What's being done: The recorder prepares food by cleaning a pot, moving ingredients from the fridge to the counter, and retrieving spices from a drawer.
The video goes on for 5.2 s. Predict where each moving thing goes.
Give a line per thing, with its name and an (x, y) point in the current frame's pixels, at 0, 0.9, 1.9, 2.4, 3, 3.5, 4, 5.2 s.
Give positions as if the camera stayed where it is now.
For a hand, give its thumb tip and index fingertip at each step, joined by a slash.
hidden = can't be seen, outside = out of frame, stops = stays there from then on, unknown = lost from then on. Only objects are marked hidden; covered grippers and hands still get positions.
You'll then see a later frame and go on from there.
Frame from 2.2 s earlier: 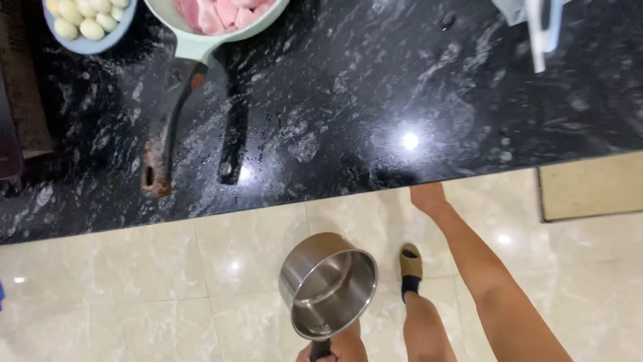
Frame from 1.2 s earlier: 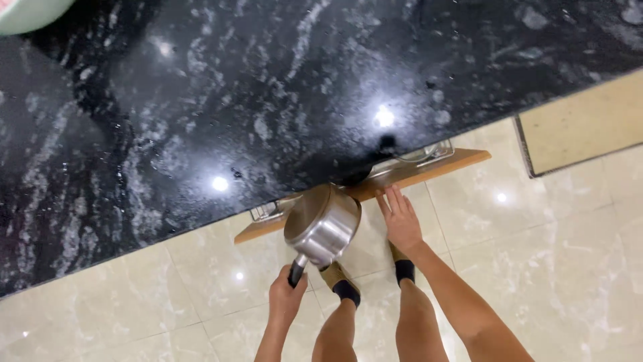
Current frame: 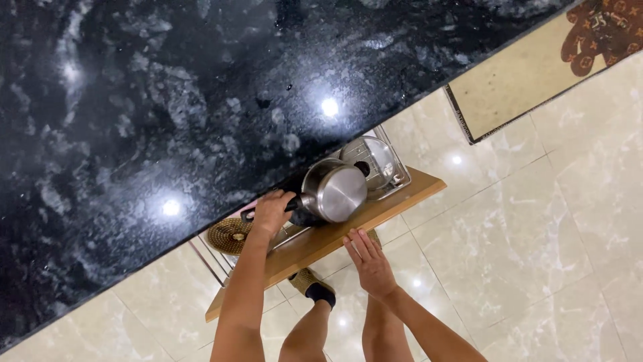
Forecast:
steel saucepan with black handle: (334, 191) (320, 170) hidden hidden hidden hidden hidden hidden
wide wooden drawer with wire rack: (330, 239) (311, 208) (162, 286) hidden hidden hidden hidden hidden
left hand: (290, 212)/(294, 194) (277, 274)/(272, 260) outside outside outside outside outside outside
right hand: (362, 261)/(347, 237) (344, 228)/(329, 202) outside/(142, 340) outside outside unknown

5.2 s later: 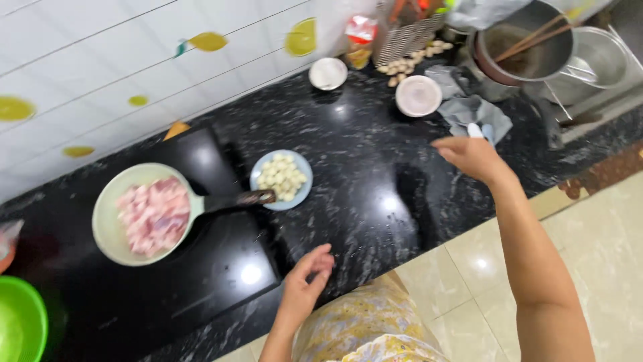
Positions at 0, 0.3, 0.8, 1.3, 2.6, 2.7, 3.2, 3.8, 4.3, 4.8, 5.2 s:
bunch of plastic spoons and forks: (480, 133) (480, 133) (477, 146) (442, 176) outside outside outside (361, 238) (397, 214) (390, 228) (361, 260)
grey wiping cloth: (474, 119) (474, 119) (474, 119) (474, 119) (314, 250) (302, 270) (418, 217) (536, 141) (535, 123) (463, 128) (459, 129)
left hand: (324, 268)/(328, 249) (376, 246)/(377, 231) (400, 216)/(402, 208) (442, 189)/(438, 183) (267, 361)/(277, 355) outside outside/(277, 361) (361, 232)/(368, 234) (396, 210)/(403, 213) (389, 223)/(397, 222) (361, 252)/(371, 251)
right hand: (441, 152)/(436, 143) (481, 156)/(494, 147) (470, 158)/(484, 157) (440, 192)/(445, 187) (313, 261)/(313, 236) (295, 281)/(292, 256) (404, 223)/(418, 206) (517, 146)/(540, 132) (502, 147)/(503, 129) (450, 141)/(450, 120) (447, 140)/(447, 118)

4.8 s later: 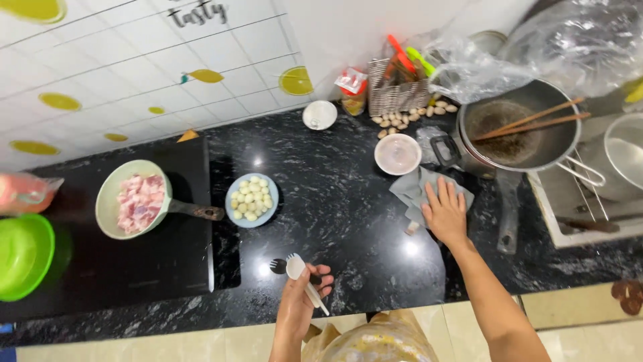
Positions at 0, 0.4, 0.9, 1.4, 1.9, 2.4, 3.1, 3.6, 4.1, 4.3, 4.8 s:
bunch of plastic spoons and forks: (299, 274) (269, 293) (254, 298) (270, 279) (258, 306) outside outside outside outside outside outside
left hand: (303, 268)/(313, 270) (274, 287)/(284, 289) (257, 293)/(267, 293) (275, 274)/(285, 275) (256, 298)/(264, 294) outside outside outside outside outside outside
right hand: (423, 205)/(428, 183) (424, 202)/(430, 180) (429, 171)/(427, 159) (414, 184)/(413, 174) (367, 222)/(361, 215) (185, 356)/(184, 356) outside outside outside outside outside

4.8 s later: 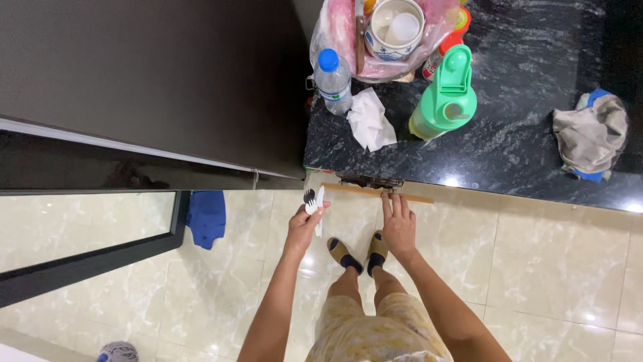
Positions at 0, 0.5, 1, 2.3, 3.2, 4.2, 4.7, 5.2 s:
bunch of plastic spoons and forks: (314, 205) (325, 214) (352, 245) hidden hidden hidden hidden hidden
narrow wooden drawer with spice and utensil rack: (378, 193) (374, 236) (356, 263) stops
left hand: (322, 210)/(328, 206) (332, 217)/(330, 216) (350, 249)/(350, 246) (340, 213)/(339, 206) (343, 236)/(344, 225) (332, 227)/(334, 222) (334, 228)/(334, 225) (340, 229)/(331, 221)
right hand: (391, 221)/(386, 192) (382, 268)/(378, 237) (352, 255)/(344, 235) (343, 210)/(337, 201) (351, 221)/(345, 214) (349, 223)/(343, 216) (348, 222)/(340, 212) (367, 223)/(360, 210)

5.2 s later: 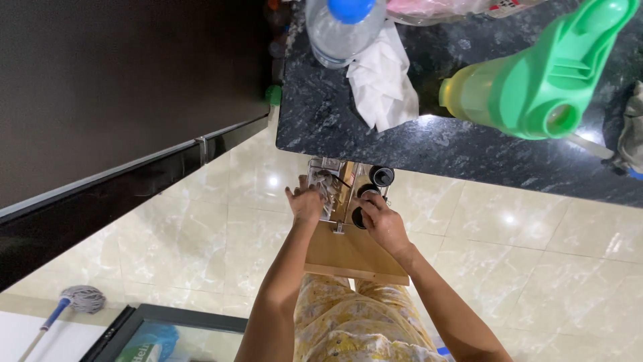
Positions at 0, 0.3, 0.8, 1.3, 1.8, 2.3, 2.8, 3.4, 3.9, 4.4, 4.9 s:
long brown wooden utensil: hidden (312, 192) (295, 209) (330, 231) (376, 197) (353, 197) (334, 187) hidden hidden hidden hidden
left hand: (322, 198)/(311, 188) (309, 199)/(303, 200) (280, 222)/(278, 220) (307, 242)/(307, 231) (348, 231)/(350, 215) (335, 212)/(327, 185) (330, 213)/(319, 187) (332, 221)/(331, 214) (302, 196)/(297, 173) (315, 213)/(321, 201) (315, 210)/(311, 195)
right hand: (363, 214)/(355, 199) (366, 216)/(358, 201) (366, 218)/(357, 205) (363, 219)/(357, 218) (393, 206)/(393, 202) (367, 210)/(366, 202) (338, 205)/(335, 196) (343, 196)/(336, 180) (348, 199)/(334, 182) (341, 203)/(336, 184) (341, 195)/(331, 179)

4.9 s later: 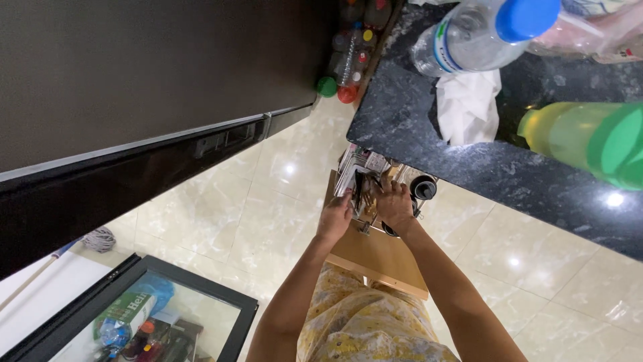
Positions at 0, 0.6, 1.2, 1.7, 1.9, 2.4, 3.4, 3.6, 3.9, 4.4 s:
narrow wooden drawer with spice and utensil rack: (374, 258) (374, 258) (377, 244) (390, 222) (395, 216) (411, 188) hidden hidden hidden hidden
crumpled white tissue: (467, 107) (467, 107) (467, 107) (467, 107) (467, 107) (467, 107) (467, 107) (467, 107) (481, 113) (453, 91)
left hand: (350, 207)/(350, 191) (330, 214)/(325, 201) (332, 230)/(322, 216) (340, 209)/(331, 193) (345, 200)/(337, 184) (358, 174)/(350, 158) (375, 154)/(377, 156) (419, 181)/(426, 165) (473, 149)/(484, 97) (435, 112)/(445, 94)
right hand: (379, 198)/(373, 180) (392, 207)/(384, 190) (444, 266)/(444, 250) (442, 259)/(445, 247) (449, 249)/(450, 240) (467, 228)/(465, 226) (461, 191)/(458, 183) (459, 214)/(456, 200) (468, 240)/(460, 225) (477, 238)/(468, 224)

